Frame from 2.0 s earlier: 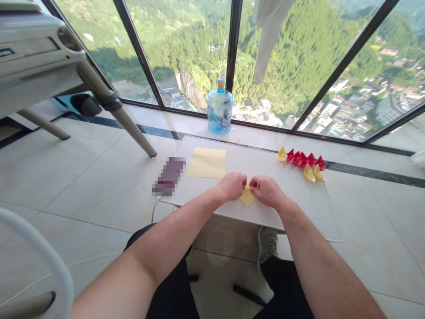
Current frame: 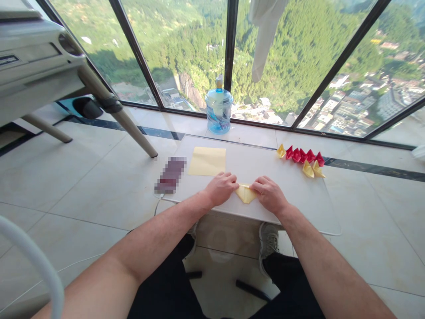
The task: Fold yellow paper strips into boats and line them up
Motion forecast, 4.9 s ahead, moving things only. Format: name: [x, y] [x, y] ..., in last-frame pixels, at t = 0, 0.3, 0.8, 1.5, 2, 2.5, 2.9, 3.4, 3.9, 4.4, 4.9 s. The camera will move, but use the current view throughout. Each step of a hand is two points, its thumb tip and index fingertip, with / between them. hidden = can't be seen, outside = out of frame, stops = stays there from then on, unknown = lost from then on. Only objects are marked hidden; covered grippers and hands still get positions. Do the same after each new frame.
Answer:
folded yellow paper: [246, 193] [246, 193] [248, 194] [248, 191] [264, 196] [262, 189] [260, 185] [257, 184] [254, 185] stops
left hand: [234, 189]/[234, 190] [232, 189]/[232, 191] [237, 192]/[244, 186] [229, 193]/[230, 184] [239, 200]/[244, 189] [240, 201]/[244, 193] [241, 203]/[245, 195] [244, 202]/[243, 197] [242, 203]/[242, 198] [242, 204]/[243, 196] [239, 194]/[237, 178]
right hand: [255, 188]/[251, 193] [254, 189]/[252, 193] [259, 192]/[253, 192] [271, 193]/[267, 192] [245, 200]/[239, 189] [245, 200]/[240, 194] [247, 201]/[242, 192] [246, 199]/[246, 188] [246, 195]/[249, 187] [255, 186]/[257, 180] [261, 183]/[261, 176]

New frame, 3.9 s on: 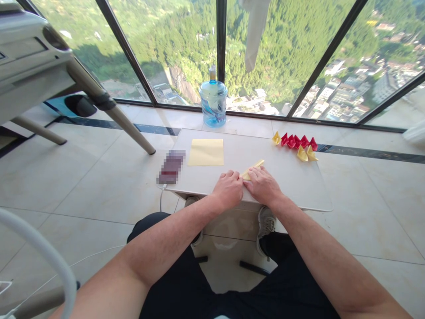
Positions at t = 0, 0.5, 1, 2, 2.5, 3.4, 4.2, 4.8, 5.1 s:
folded yellow paper: [251, 171] [250, 173] [249, 172] [253, 181] [259, 189] [248, 168] [249, 168] [248, 169] [246, 163]
left hand: [241, 189]/[241, 184] [241, 190]/[242, 182] [238, 180]/[235, 166] [254, 187]/[253, 171] [257, 200]/[256, 200] [244, 160]/[238, 159] [240, 161]/[240, 159] [235, 161]/[234, 159] [232, 154]/[233, 152]
right hand: [244, 181]/[247, 174] [252, 172]/[255, 167] [258, 170]/[258, 163] [258, 172]/[257, 167] [262, 160]/[263, 162] [256, 164]/[254, 163] [256, 164]/[254, 160] [260, 166]/[256, 163] [260, 161]/[256, 155]

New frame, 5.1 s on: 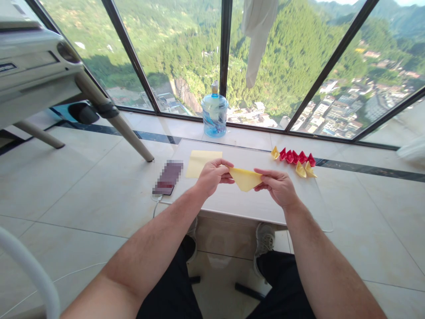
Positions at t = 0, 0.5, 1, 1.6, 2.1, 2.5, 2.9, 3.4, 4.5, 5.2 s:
folded yellow paper: [245, 179] [244, 177] [244, 179] [244, 180] [241, 181] [242, 184] [242, 185] [240, 188] [241, 185] [242, 194]
left hand: [231, 169]/[232, 166] [228, 168]/[232, 165] [229, 169]/[231, 167] [230, 169]/[227, 168] [238, 171]/[233, 165] [245, 178]/[237, 168] [245, 176]/[235, 166] [244, 180]/[235, 170] [240, 171]/[237, 168] [243, 179]/[242, 178]
right hand: [259, 177]/[255, 171] [261, 174]/[255, 167] [261, 177]/[255, 171] [260, 178]/[256, 176] [251, 179]/[249, 175] [248, 181]/[246, 178] [247, 180]/[246, 180] [245, 182]/[245, 183] [245, 181]/[247, 186] [243, 184]/[244, 189]

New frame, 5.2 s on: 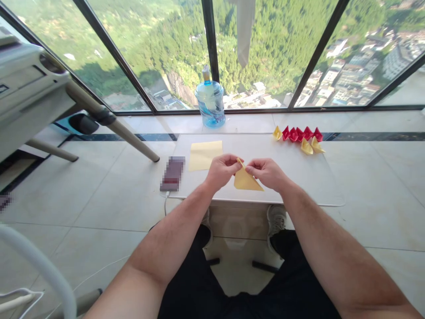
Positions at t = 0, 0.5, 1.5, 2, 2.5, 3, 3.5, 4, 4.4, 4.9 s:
left hand: [244, 164]/[243, 163] [243, 164]/[240, 167] [240, 164]/[239, 169] [237, 166]/[237, 171] [241, 166]/[239, 171] [245, 163]/[239, 169] [245, 162]/[236, 170] stops

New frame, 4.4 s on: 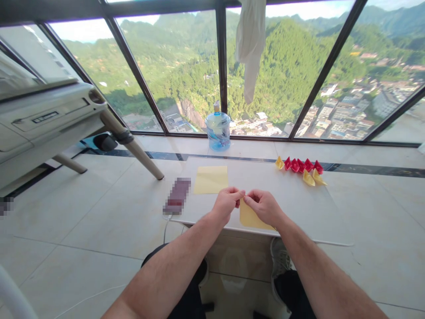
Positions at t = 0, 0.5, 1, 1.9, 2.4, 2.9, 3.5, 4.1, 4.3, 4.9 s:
folded yellow paper: [250, 215] [249, 215] [243, 203] [243, 203] [244, 203] [238, 194] [239, 191] [246, 185] [242, 183] [247, 191]
left hand: [248, 191]/[240, 199] [249, 191]/[241, 200] [240, 182]/[236, 191] [248, 191]/[242, 194] [253, 195]/[246, 195] [241, 185]/[236, 186] [233, 179]/[229, 182] [245, 182]/[241, 179] [250, 187]/[244, 180] [248, 187]/[246, 181]
right hand: [244, 198]/[248, 205] [244, 197]/[249, 206] [244, 201]/[246, 203] [246, 198]/[249, 205] [246, 198]/[249, 206] [252, 195]/[253, 202] [254, 194]/[260, 202] [252, 190]/[252, 198] [246, 194]/[246, 197] [249, 190]/[249, 190]

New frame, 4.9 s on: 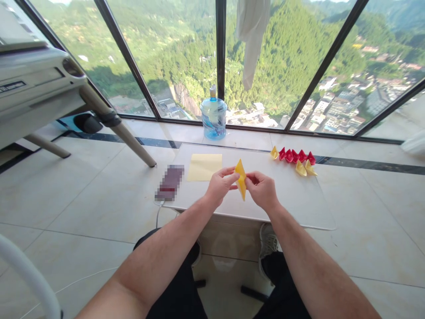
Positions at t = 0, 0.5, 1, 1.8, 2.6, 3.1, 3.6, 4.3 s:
folded yellow paper: [241, 179] [245, 185] [242, 188] [241, 183] [238, 181] [234, 182] [243, 185] [245, 189]
left hand: [242, 175]/[240, 169] [245, 187]/[247, 178] [241, 187]/[248, 180] [238, 181]/[241, 168] [238, 177]/[237, 167] [237, 174]/[239, 175] [242, 175]/[241, 177] [246, 179]/[245, 177]
right hand: [243, 178]/[242, 178] [244, 182]/[243, 185] [244, 182]/[244, 182] [250, 185]/[242, 173] [238, 188]/[238, 169] [239, 184]/[235, 184] [246, 178]/[249, 178] [245, 178]/[249, 180]

